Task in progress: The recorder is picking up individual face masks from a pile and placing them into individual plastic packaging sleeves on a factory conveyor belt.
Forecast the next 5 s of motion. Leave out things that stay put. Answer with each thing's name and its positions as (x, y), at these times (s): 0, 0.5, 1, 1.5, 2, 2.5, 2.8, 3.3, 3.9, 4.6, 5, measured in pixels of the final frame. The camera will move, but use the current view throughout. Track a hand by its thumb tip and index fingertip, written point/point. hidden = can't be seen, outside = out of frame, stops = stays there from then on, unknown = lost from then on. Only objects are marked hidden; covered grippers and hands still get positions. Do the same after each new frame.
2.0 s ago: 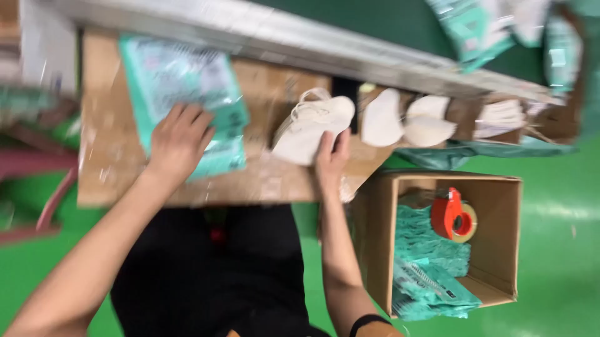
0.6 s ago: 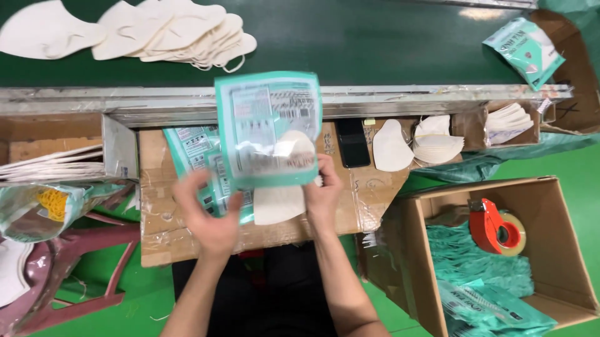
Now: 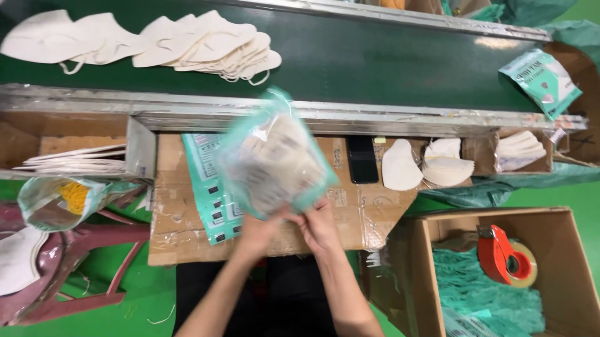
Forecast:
teal plastic mask pouch: (274, 159) (281, 199) (322, 219) (306, 218) (498, 86) stops
teal plastic mask pouch: hidden (258, 185) (258, 185) (258, 185) (258, 185) (258, 185) (258, 185) (258, 185) (258, 185) (255, 189) (249, 175)
stack of white face masks: (279, 164) (248, 220) (304, 245) (295, 229) (427, 84) stops
stack of white face masks: (208, 45) (208, 45) (208, 45) (208, 45) (206, 46) (386, 195) (357, 197) (352, 200) (353, 203) (353, 202) (291, 215)
left hand: (285, 206)/(282, 190) (295, 213)/(293, 198) (277, 213)/(275, 211) (292, 208)/(288, 204) (232, 64)/(235, 45) (353, 213)/(335, 141) (346, 223)/(337, 169) (348, 226)/(331, 171) (343, 226)/(337, 186) (255, 227)/(264, 213) (270, 204)/(268, 197)
right hand: (293, 198)/(288, 188) (300, 221)/(307, 206) (351, 189)/(351, 187) (313, 204)/(316, 204) (342, 143)/(345, 129) (382, 199)/(391, 175) (358, 211)/(383, 179) (341, 220)/(375, 179) (341, 226)/(358, 201) (365, 210)/(369, 202) (304, 207)/(310, 191)

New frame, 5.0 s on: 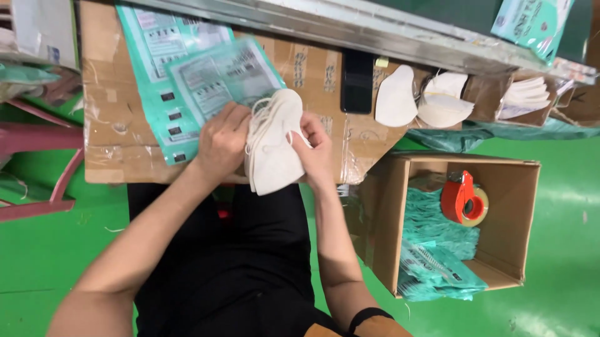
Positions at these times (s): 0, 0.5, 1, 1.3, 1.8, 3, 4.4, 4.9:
teal plastic mask pouch: (225, 82) (290, 53) (239, 63) (283, 87) (274, 142) outside (486, 9) (486, 9)
stack of empty teal pouches: (169, 75) (169, 75) (169, 75) (169, 75) (169, 75) (185, 81) (186, 88) (190, 96)
stack of white face masks: (276, 142) (299, 117) (260, 83) (279, 86) (271, 149) outside hidden (492, 9)
left hand: (250, 125)/(249, 116) (255, 123)/(238, 104) (258, 118)/(251, 103) (290, 178)/(301, 161) (247, 127)/(246, 110) (180, 100)/(139, 47) (134, 87)/(104, 50) outside
right hand: (290, 133)/(299, 114) (318, 111)/(322, 114) (280, 131)/(276, 120) (314, 120)/(311, 111) (338, 138)/(344, 124) (418, 6)/outside (230, 79)/(245, 57) (266, 97)/(263, 83)

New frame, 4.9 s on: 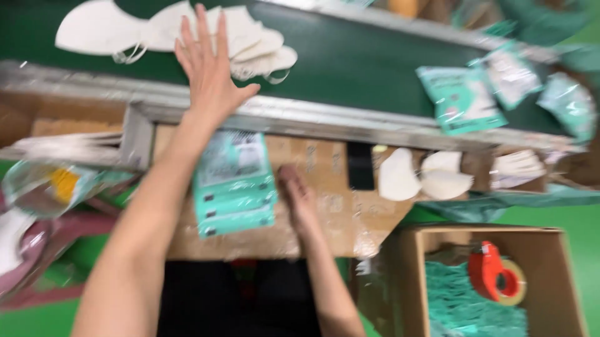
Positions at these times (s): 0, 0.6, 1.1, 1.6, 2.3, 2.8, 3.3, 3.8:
teal plastic mask pouch: (232, 164) (232, 164) (232, 164) (232, 164) (232, 164) (258, 151) (284, 155) (271, 170)
stack of white face masks: (230, 42) (330, 186) (327, 203) (327, 213) (336, 193) (265, 190) (281, 204) (283, 189)
left hand: (254, 85)/(223, 17) (320, 203)/(344, 192) (322, 229)/(316, 167) (320, 227)/(314, 177) (291, 206)/(295, 183) (255, 184)/(259, 171) (268, 182)/(265, 179) (271, 197)/(255, 179)
right hand: (288, 179)/(285, 168) (329, 206)/(344, 175) (322, 218)/(345, 184) (317, 226)/(355, 183) (352, 196)/(351, 192) (279, 180)/(279, 172) (287, 190)/(296, 187) (296, 187)/(316, 172)

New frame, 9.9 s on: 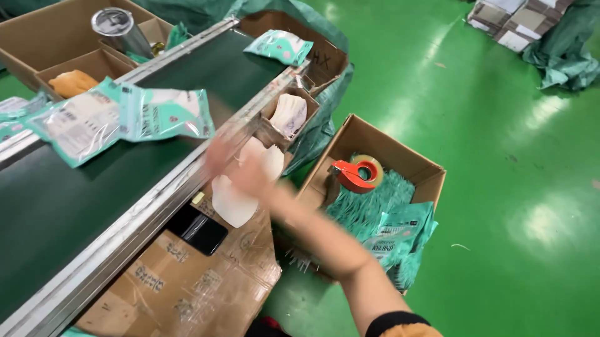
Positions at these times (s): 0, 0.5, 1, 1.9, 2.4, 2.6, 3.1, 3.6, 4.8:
stack of white face masks: hidden outside outside (100, 324) (205, 301) (213, 295) (211, 299) (203, 301) (174, 298)
right hand: (243, 131)/(220, 150) (196, 326)/(194, 324) outside/(201, 335) (193, 291)/(190, 239) (234, 308)/(208, 253) (225, 311)/(212, 251) (234, 254)/(226, 253) (231, 307)/(209, 245) (189, 272)/(177, 267)

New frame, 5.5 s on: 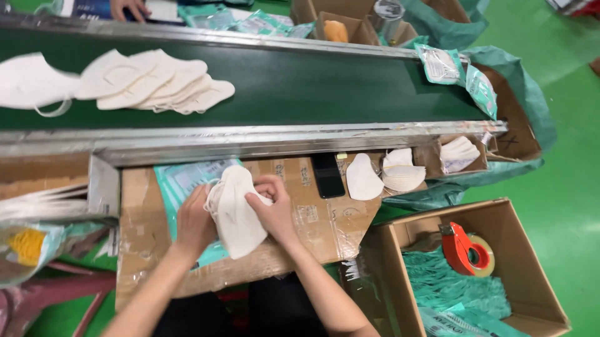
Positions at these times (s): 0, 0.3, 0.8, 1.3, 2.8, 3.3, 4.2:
teal plastic mask pouch: (192, 192) (214, 178) (256, 160) (269, 165) (263, 230) (288, 233) (372, 77)
stack of white face masks: (238, 211) (251, 220) (268, 208) (263, 170) (261, 245) (286, 245) (375, 79)
stack of white face masks: (157, 82) (157, 82) (157, 82) (157, 82) (157, 82) (157, 82) (182, 79)
left hand: (227, 206)/(225, 195) (224, 194)/(222, 189) (252, 209)/(235, 195) (278, 237)/(272, 218) (194, 231)/(190, 227) (248, 228)/(246, 219) (190, 95)/(186, 76)
right hand: (248, 196)/(252, 183) (254, 203)/(259, 198) (271, 200)/(285, 181) (276, 199)/(272, 190) (296, 203)/(295, 192) (299, 217)/(302, 213) (287, 175)/(290, 155)

